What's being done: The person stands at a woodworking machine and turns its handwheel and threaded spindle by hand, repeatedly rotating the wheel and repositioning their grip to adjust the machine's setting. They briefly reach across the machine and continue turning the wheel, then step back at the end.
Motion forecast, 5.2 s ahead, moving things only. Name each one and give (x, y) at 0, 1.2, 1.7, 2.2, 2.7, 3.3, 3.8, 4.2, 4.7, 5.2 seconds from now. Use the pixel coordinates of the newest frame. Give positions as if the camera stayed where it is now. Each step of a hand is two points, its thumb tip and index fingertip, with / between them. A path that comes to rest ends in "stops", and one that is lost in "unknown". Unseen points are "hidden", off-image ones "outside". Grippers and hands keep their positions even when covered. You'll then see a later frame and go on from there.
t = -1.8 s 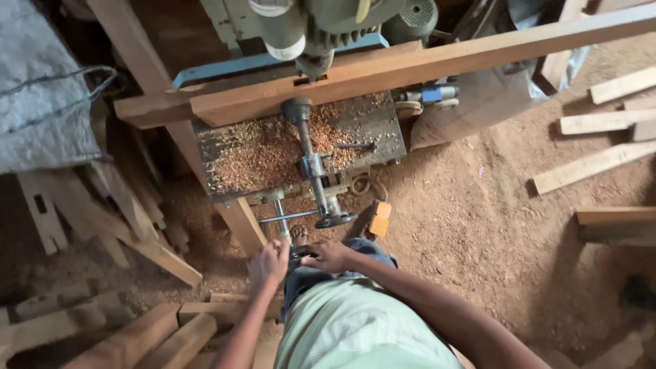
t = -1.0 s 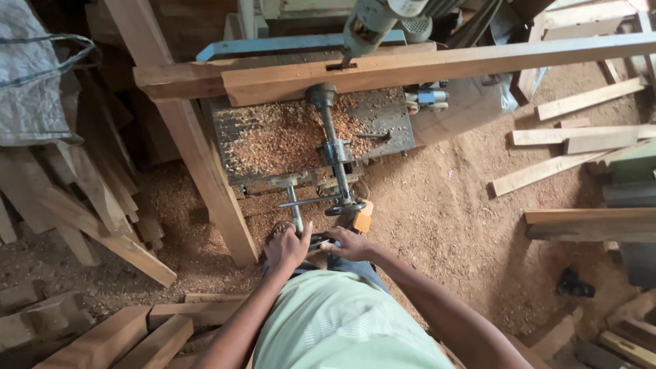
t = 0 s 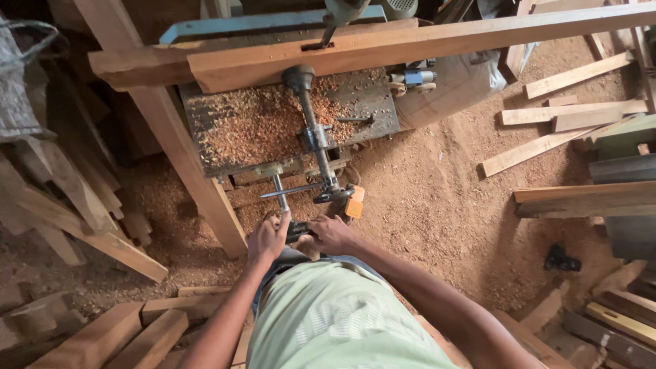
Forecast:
right hand: (300, 243)/(308, 231) (303, 249)/(315, 241) (302, 249)/(314, 240) (301, 249)/(313, 241) (295, 254)/(304, 245) (298, 253)/(306, 246) (298, 253)/(307, 247) (298, 254)/(306, 246) (300, 253)/(308, 238) (295, 253)/(309, 241)

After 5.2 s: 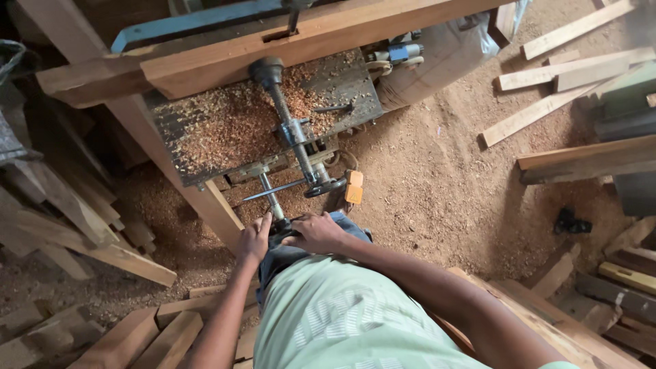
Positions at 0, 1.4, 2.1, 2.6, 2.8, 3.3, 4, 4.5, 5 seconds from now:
large black handwheel: (283, 230) (277, 231) (277, 233) (284, 229) (288, 226) (293, 220) stops
left hand: (269, 213)/(272, 224) (267, 214)/(266, 223) (268, 213)/(268, 221) (271, 212)/(271, 224) (279, 214)/(277, 218) (288, 206)/(280, 218) (291, 205)/(277, 217) (291, 203)/(280, 210) (287, 202)/(283, 209)
right hand: (284, 246)/(298, 233) (278, 249)/(290, 237) (279, 249)/(290, 234) (285, 245)/(294, 231) (294, 239)/(298, 230) (300, 224)/(305, 218) (292, 225)/(292, 214) (294, 226)/(299, 214) (292, 229)/(308, 220)

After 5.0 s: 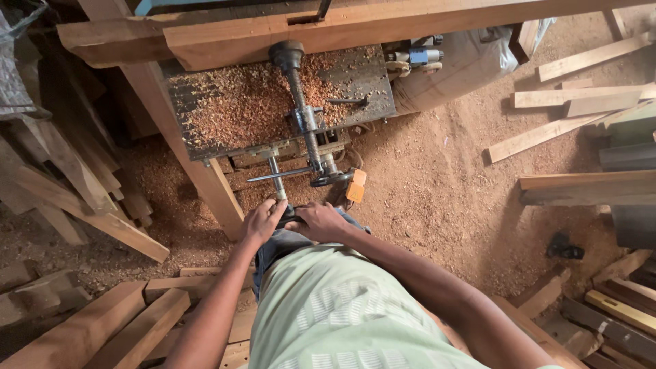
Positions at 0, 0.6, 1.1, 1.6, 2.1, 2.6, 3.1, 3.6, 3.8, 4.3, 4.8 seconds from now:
left hand: (284, 201)/(279, 208) (281, 198)/(279, 207) (281, 197)/(279, 208) (285, 195)/(282, 207) (286, 193)/(285, 203) (288, 191)/(289, 204) (284, 187)/(279, 201) (281, 191)/(280, 206) (281, 192)/(281, 203) (279, 189)/(284, 197) (277, 188)/(285, 195)
right hand: (286, 229)/(303, 221) (286, 228)/(303, 222) (289, 227)/(306, 220) (291, 224)/(307, 218) (292, 222)/(309, 216) (294, 219)/(309, 214) (292, 217)/(309, 217) (289, 220)/(303, 216) (289, 221)/(312, 221) (286, 223)/(313, 222) (283, 224)/(311, 223)

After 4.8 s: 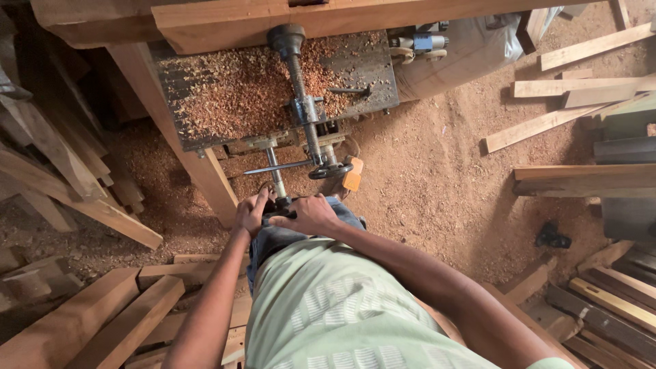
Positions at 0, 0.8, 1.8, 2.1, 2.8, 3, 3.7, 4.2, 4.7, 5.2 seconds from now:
threaded clamp spindle with T-handle: (308, 118) (308, 118) (308, 118) (308, 118) (308, 118) (308, 118) (308, 118) (308, 118) (309, 115) (322, 115)
left hand: (266, 186)/(275, 193) (267, 186)/(277, 194) (268, 184)/(276, 196) (268, 184)/(275, 197) (267, 185)/(276, 193) (268, 184)/(277, 195) (253, 175)/(267, 181) (245, 144)/(264, 157) (258, 139)/(266, 148) (251, 190)/(261, 200)
right hand: (272, 225)/(301, 222) (271, 224)/(300, 222) (273, 223)/(297, 218) (273, 223)/(301, 220) (274, 223)/(303, 220) (273, 223)/(303, 219) (277, 217)/(298, 212) (339, 154)/(341, 163) (320, 152)/(326, 141) (274, 224)/(283, 206)

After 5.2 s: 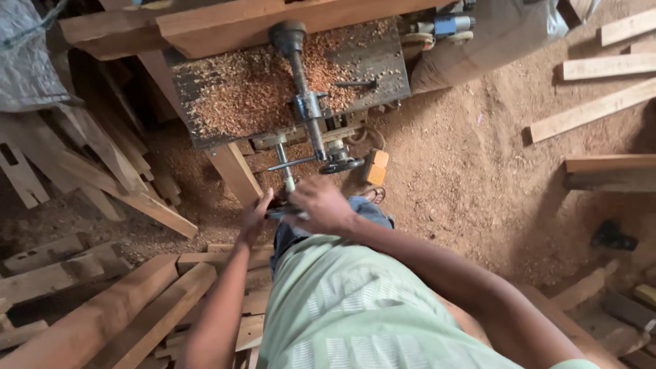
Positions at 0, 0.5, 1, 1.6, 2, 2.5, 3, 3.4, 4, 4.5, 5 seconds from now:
large black handwheel: (292, 206) (297, 202) (296, 201) (297, 203) (295, 205) (295, 209) (290, 203) (270, 213) stops
threaded clamp spindle with T-handle: (311, 114) (311, 114) (311, 114) (311, 114) (311, 114) (311, 114) (311, 114) (352, 105) (351, 93) (353, 89) (318, 117)
left hand: (270, 186)/(281, 196) (276, 173)/(296, 187) (274, 167)/(293, 186) (299, 170)/(292, 190) (281, 185)/(283, 199) (298, 187)/(293, 204) (292, 183)/(286, 201) (278, 130)/(268, 133) (330, 162)/(311, 161) (317, 162)/(299, 173) (324, 136)/(314, 147)
right hand: (287, 220)/(296, 202) (272, 216)/(285, 214) (273, 215)/(285, 210) (305, 173)/(302, 189) (282, 219)/(304, 215) (298, 183)/(309, 201) (302, 183)/(311, 183) (328, 147)/(334, 140) (359, 169)/(359, 168) (346, 177)/(321, 170) (347, 160)/(355, 168)

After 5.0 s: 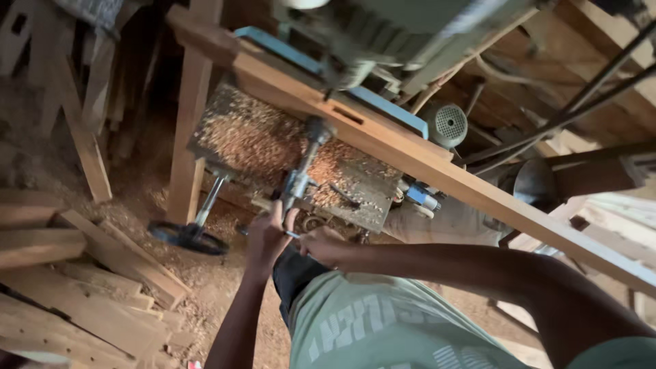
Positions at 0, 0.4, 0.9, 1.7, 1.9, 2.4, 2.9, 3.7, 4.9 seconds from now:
threaded clamp spindle with T-handle: (295, 189) (291, 184) (316, 186) (314, 188) (315, 196) (332, 188) (316, 194) (320, 191) (320, 197)
long wooden plank with a mortise slot: (446, 176) (446, 176) (446, 176) (385, 194) (366, 186) (384, 187) (399, 189) (407, 190) (433, 172)
left hand: (296, 209)/(281, 211) (298, 214)/(296, 211) (289, 232)/(278, 221) (281, 221)/(273, 224) (279, 218)/(280, 224) (263, 237)/(275, 241) (205, 237)/(227, 232) (247, 199)/(230, 201) (255, 214)/(255, 211)
right hand: (300, 243)/(302, 255) (264, 247)/(264, 247) (217, 229)/(206, 223) (596, 275)/(623, 278) (598, 264)/(629, 263) (597, 273)/(641, 286) (599, 269)/outside (581, 263)/(643, 279) (599, 241)/(569, 218)

